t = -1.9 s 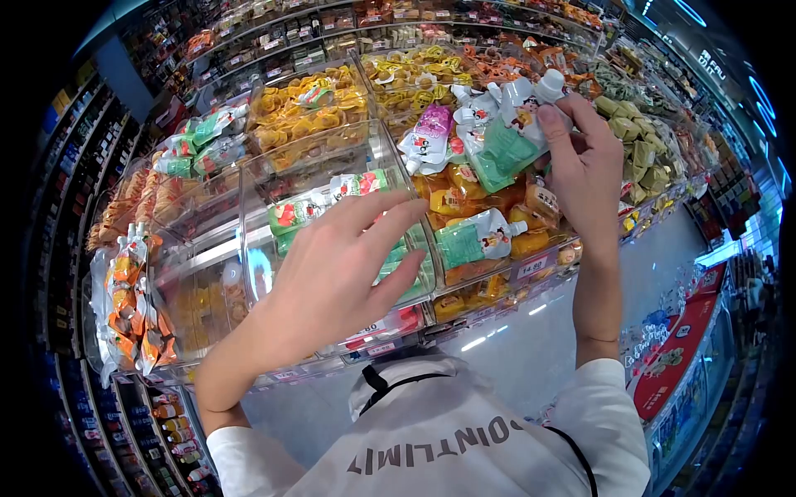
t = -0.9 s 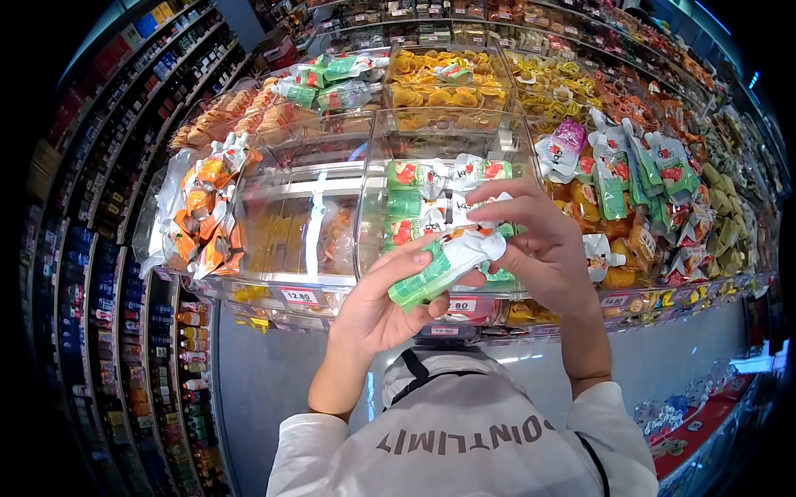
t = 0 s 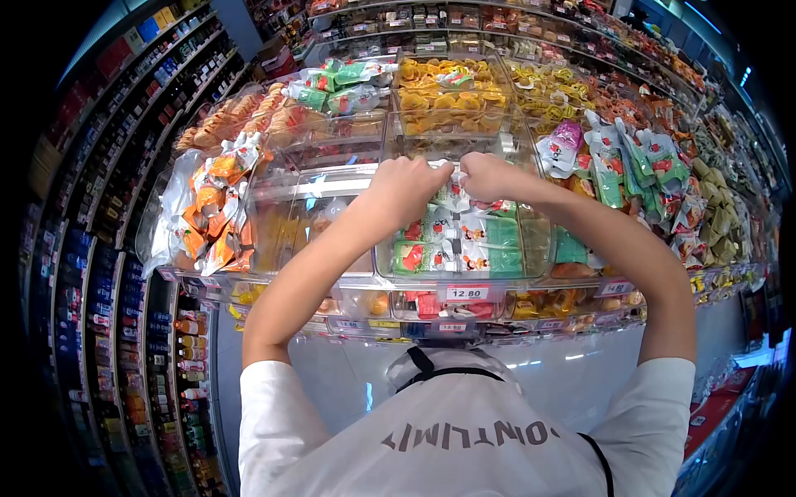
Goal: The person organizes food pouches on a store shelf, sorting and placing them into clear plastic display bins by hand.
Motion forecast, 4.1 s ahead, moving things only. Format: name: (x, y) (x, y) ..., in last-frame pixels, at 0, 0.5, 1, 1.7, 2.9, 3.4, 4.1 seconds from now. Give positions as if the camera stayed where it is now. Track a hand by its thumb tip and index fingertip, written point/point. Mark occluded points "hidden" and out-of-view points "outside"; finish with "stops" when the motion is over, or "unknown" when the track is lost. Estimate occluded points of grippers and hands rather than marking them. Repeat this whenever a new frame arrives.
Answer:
green and white apple jelly pouch: (572, 246) (572, 246) (577, 246) (600, 240) (482, 178) (473, 187) (498, 195)
left hand: (414, 197)/(438, 172) (421, 199)/(427, 192) (514, 210)/(521, 192) (597, 216)/(609, 202) (466, 194)/(487, 158) (424, 218)/(433, 195) (456, 196)/(464, 176)
right hand: (467, 180)/(471, 183) (468, 176)/(467, 172) (596, 239)/(591, 207) (616, 245)/(623, 228) (488, 198)/(489, 163) (496, 199)/(491, 190) (550, 115)/(566, 109)

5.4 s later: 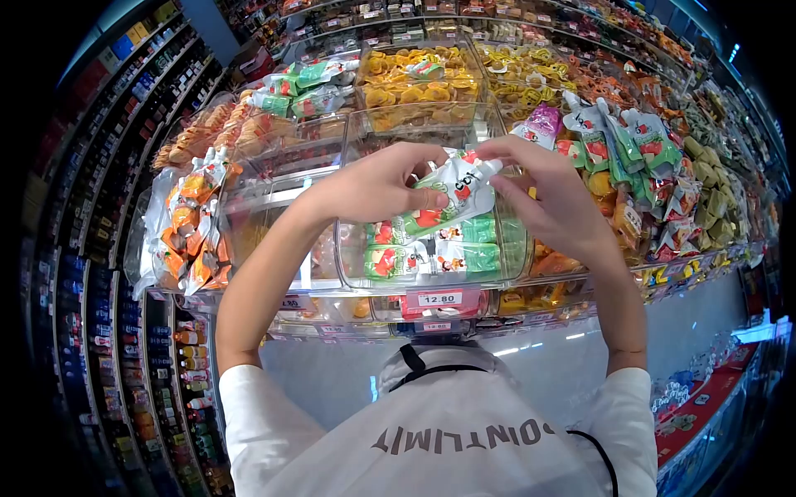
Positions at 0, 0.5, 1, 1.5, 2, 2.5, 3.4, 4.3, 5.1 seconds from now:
green and white apple jelly pouch: (448, 193) (405, 220) (409, 217) hidden hidden hidden hidden hidden hidden
green and white apple jelly pouch: (590, 134) (590, 134) (590, 134) (594, 133) (547, 139) (453, 179) (456, 216) (465, 218) (465, 218)
green and white apple jelly pouch: hidden hidden hidden hidden hidden hidden (577, 131) (590, 139) (593, 151)
left hand: (449, 202)/(453, 181) (393, 233)/(390, 208) (380, 235)/(383, 230) (475, 198)/(468, 183) (478, 167)/(477, 117) (436, 153)/(435, 150) (418, 221)/(421, 216) (465, 182)/(476, 168) (542, 169)/(554, 144)
right hand: (494, 182)/(485, 155) (436, 232)/(439, 225) (442, 226)/(434, 220) (611, 121)/(626, 116) (546, 138)/(544, 134) (446, 191)/(454, 151) (476, 233)/(465, 218) (578, 124)/(585, 101) (566, 135)/(567, 95)

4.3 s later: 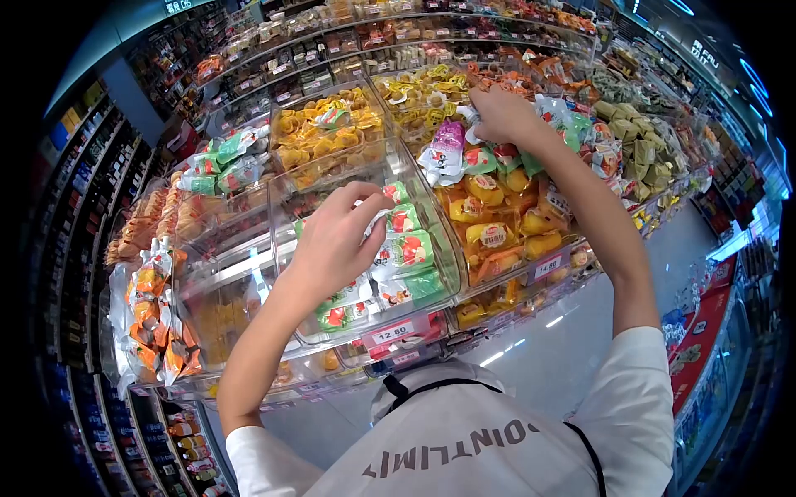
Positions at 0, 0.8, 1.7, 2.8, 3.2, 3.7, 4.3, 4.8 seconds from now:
green and white apple jelly pouch: (495, 140) (499, 151) (452, 129) (357, 297) (339, 313) stops
green and white apple jelly pouch: hidden hidden hidden (509, 160) (508, 154) (515, 152) (387, 285) (402, 287)
left hand: (380, 221)/(387, 205) (448, 186)/(454, 160) (444, 167)/(416, 103) (336, 313)/(338, 296) (356, 297)/(355, 277) (432, 227)/(441, 177) (371, 289)/(362, 280) (376, 298)/(377, 279)
right hand: (481, 130)/(483, 105) (471, 144)/(464, 106) (448, 92)/(463, 103) (387, 297)/(390, 290) (494, 149)/(519, 139) (532, 159)/(537, 137) (411, 280)/(390, 264) (420, 285)/(408, 280)

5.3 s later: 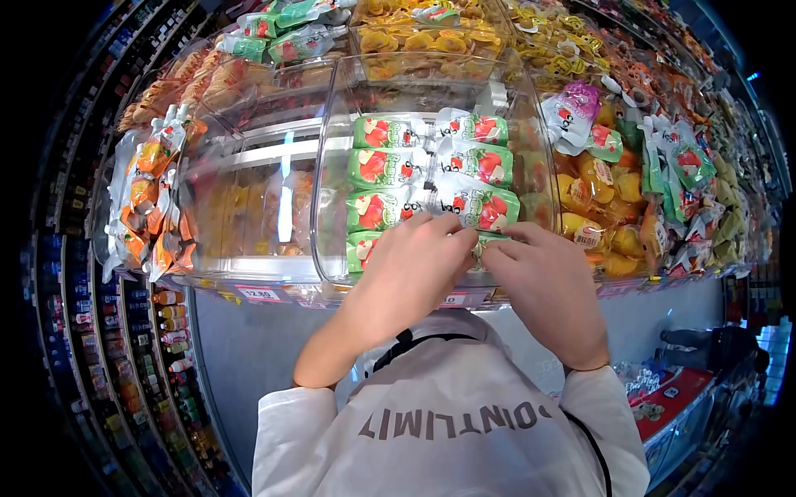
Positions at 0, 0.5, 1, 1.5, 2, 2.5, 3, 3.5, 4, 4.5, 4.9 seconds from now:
green and white apple jelly pouch: (483, 252) (503, 260) (482, 263) (490, 251) (478, 254) stops
green and white apple jelly pouch: hidden (624, 110) (624, 110) (624, 110) (624, 110) (620, 103) (553, 51) (427, 96) (412, 129) (417, 129) hidden
left hand: (460, 263)/(464, 248) (480, 240)/(507, 200) (471, 230)/(485, 188) (485, 233)/(515, 189) (564, 133)/(594, 127) (556, 124)/(580, 113) (571, 74)/(555, 33) (412, 114)/(422, 68) (392, 146)/(408, 103) (407, 155)/(400, 121) (519, 118)/(526, 98)
right hand: (502, 271)/(503, 265) (534, 242)/(533, 225) (523, 238)/(524, 222) (531, 249)/(533, 229) (638, 158)/(647, 143) (639, 101)/(644, 95) (601, 30)/(592, 35) (440, 73)/(447, 73) (426, 117)/(433, 112) (437, 106)/(445, 98) (576, 96)/(601, 95)

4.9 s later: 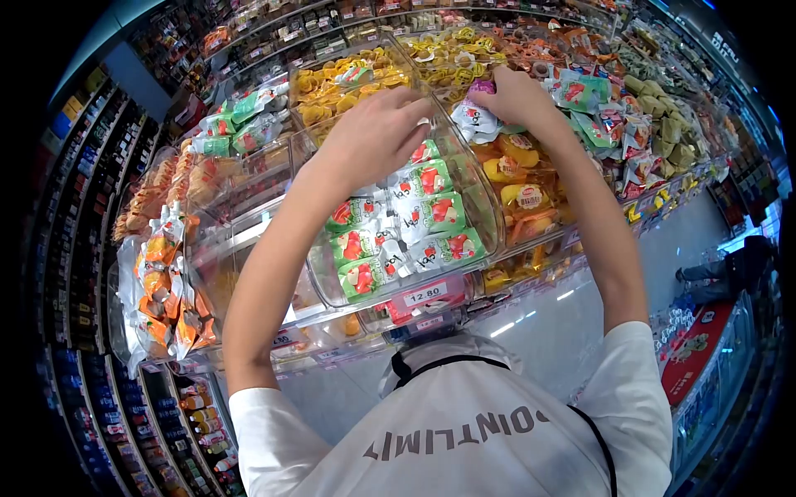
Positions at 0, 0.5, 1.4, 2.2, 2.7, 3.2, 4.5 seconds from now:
purple and white grape jelly pouch: (478, 109) (480, 96) (390, 145) (391, 155) (406, 144) stops
green and white apple jelly pouch: (509, 120) (509, 120) (509, 120) (509, 120) (480, 126) (480, 106) (346, 168)
left hand: (424, 130)/(426, 114) (463, 133)/(463, 92) (375, 140)/(370, 126) (347, 184)/(352, 163) (393, 165)/(386, 133) (471, 139)/(480, 111) (336, 221)/(347, 204)
right hand: (476, 95)/(498, 84) (467, 75)/(489, 53) (407, 144)/(395, 125) (413, 156)/(396, 143) (475, 123)/(468, 102) (496, 120)/(492, 95) (399, 198)/(386, 186)

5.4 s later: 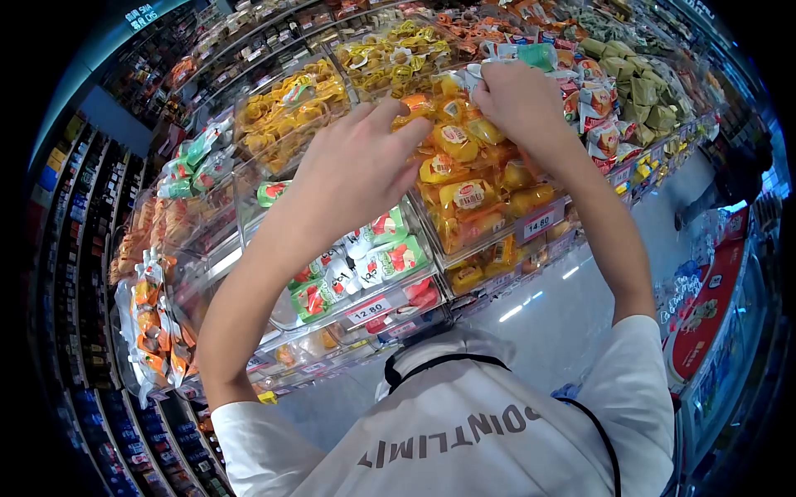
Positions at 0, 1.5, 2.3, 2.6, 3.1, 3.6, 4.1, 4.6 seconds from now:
green and white apple jelly pouch: (479, 84) (303, 188) (311, 184) hidden hidden hidden hidden (272, 225)
green and white apple jelly pouch: (534, 109) (534, 109) (534, 109) (521, 94) (496, 67) (399, 121) (301, 231) (314, 238)
left hand: (413, 162)/(423, 123) (282, 202)/(281, 186) (296, 186)/(290, 177) (358, 137)/(354, 118) (487, 91)/(479, 76) (409, 113)/(391, 74) (320, 264)/(300, 193) (303, 279)/(297, 246)
right hand: (490, 88)/(496, 87) (361, 203)/(344, 182) (345, 157)/(340, 155) (436, 97)/(434, 69) (500, 70)/(500, 45) (417, 135)/(435, 116) (319, 207)/(321, 194) (338, 239)/(340, 233)

